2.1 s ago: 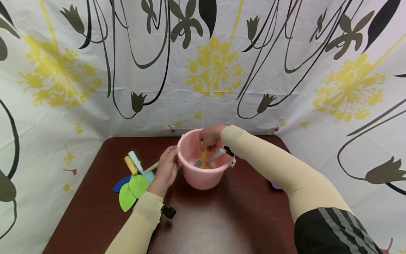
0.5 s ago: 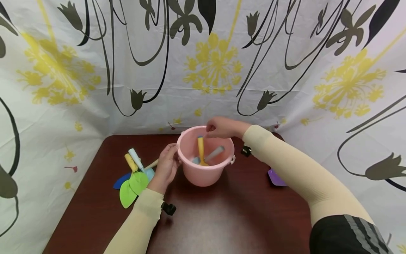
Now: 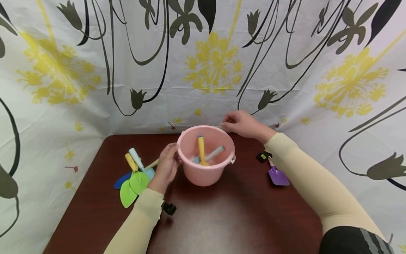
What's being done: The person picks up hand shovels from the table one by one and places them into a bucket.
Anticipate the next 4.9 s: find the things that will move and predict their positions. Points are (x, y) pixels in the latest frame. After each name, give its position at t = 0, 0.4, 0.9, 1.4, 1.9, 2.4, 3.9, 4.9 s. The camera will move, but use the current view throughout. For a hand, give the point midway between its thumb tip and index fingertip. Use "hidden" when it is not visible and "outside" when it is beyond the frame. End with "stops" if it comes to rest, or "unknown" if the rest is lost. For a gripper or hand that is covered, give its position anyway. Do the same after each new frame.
right hand: (225, 126) (247, 128) (265, 141) (271, 145) (271, 152) (272, 154) (274, 149) (273, 135)

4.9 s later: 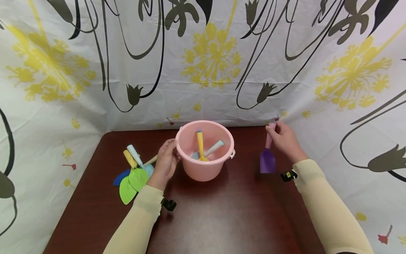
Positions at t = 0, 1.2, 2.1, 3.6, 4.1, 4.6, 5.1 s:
purple shovel with pink handle: (268, 149) (250, 130) (216, 128) (207, 150) (205, 152) stops
right hand: (273, 129) (259, 106) (218, 107) (201, 139) (200, 143) (200, 145) (197, 147)

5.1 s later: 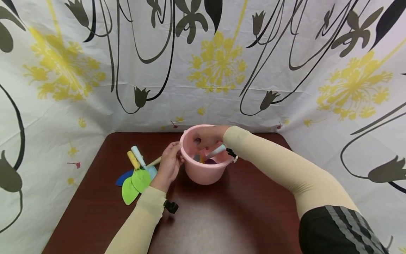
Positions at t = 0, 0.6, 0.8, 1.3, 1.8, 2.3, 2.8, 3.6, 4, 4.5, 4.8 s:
left hand: (185, 144) (185, 144) (185, 144) (185, 143) (185, 143) (185, 143) (186, 143) (185, 144) (186, 143) (182, 143) (168, 144)
right hand: (200, 150) (198, 152) (199, 151) (212, 135) (236, 131) (235, 136) stops

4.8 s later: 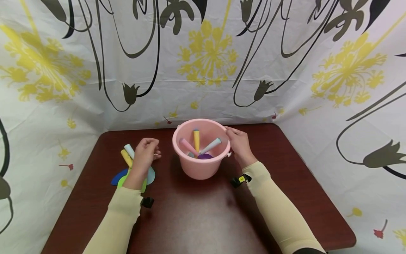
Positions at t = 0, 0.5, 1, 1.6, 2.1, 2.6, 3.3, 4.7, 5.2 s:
green shovel with yellow handle: (130, 164) (130, 164) (130, 164) (132, 168) (132, 168) (131, 168) (135, 168) (162, 150) (180, 137)
left hand: (161, 140) (128, 144) (124, 147) (129, 154) (127, 153) (123, 150) (130, 145) (162, 119) (185, 105)

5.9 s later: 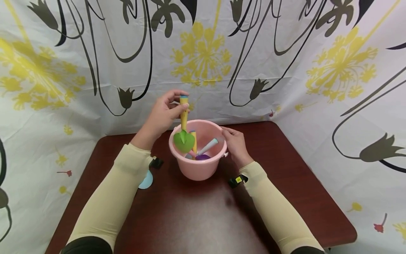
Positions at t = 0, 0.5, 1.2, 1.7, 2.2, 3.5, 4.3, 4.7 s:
green shovel with yellow handle: (184, 127) (190, 133) (193, 142) (194, 146) (193, 149) (197, 149) (200, 150) (200, 150)
left hand: (192, 100) (201, 108) (207, 122) (207, 131) (207, 134) (214, 136) (212, 134) (199, 127)

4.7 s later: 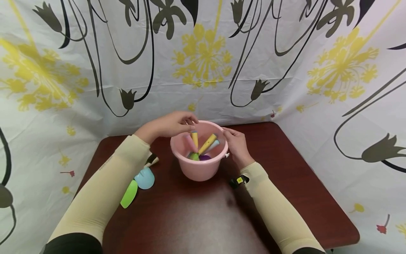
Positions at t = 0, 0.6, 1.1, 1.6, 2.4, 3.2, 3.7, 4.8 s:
light blue toy shovel: (143, 174) (143, 174) (143, 174) (143, 174) (139, 167) (141, 167) (142, 166) (148, 160)
left hand: (201, 127) (166, 134) (149, 140) (134, 143) (130, 149) (133, 151) (133, 149) (143, 140)

